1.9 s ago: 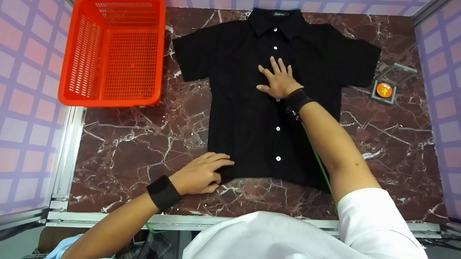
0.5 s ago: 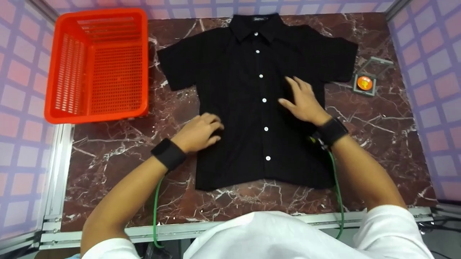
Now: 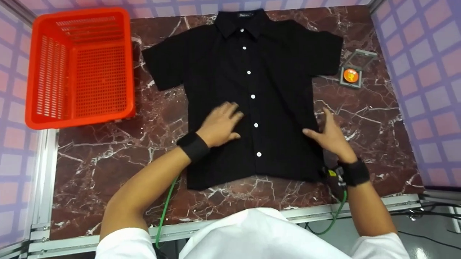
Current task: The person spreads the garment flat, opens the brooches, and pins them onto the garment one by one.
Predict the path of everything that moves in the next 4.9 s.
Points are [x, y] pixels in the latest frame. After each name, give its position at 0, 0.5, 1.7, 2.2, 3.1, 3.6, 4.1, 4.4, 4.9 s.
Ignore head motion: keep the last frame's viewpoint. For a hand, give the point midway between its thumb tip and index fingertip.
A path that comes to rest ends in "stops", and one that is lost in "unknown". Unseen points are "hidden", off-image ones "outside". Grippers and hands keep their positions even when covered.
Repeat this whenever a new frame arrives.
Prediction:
left hand: [237, 121] [197, 116] [199, 137] [192, 133] [202, 121] [204, 124] [203, 101] [213, 79] [244, 61]
right hand: [310, 116] [307, 139] [308, 147] [308, 141] [311, 117] [297, 135] [317, 95] [343, 70] [350, 69]

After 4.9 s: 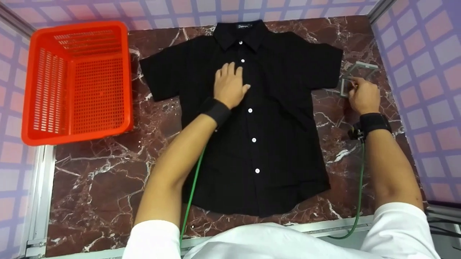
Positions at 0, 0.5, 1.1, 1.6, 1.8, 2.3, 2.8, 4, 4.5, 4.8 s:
round orange brooch: [354, 84] [355, 76] [310, 65] [292, 60] [289, 58] [284, 54] [280, 52] [279, 52] [276, 53] [275, 53]
left hand: [243, 74] [260, 62] [269, 60] [270, 59] [271, 56] [271, 54] [271, 53] [270, 54] [268, 57] [266, 59]
right hand: [350, 81] [351, 72] [308, 61] [288, 57] [286, 55] [281, 52] [278, 50] [277, 51] [274, 53] [273, 52]

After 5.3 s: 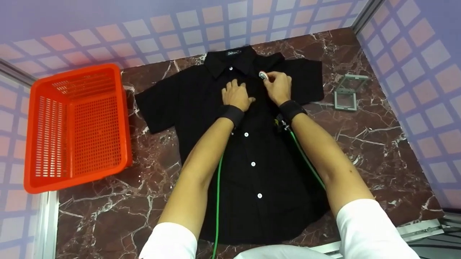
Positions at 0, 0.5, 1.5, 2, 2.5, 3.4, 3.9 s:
right hand: [262, 74] [263, 77] [264, 79] [265, 78] [266, 82] [267, 89] [265, 91]

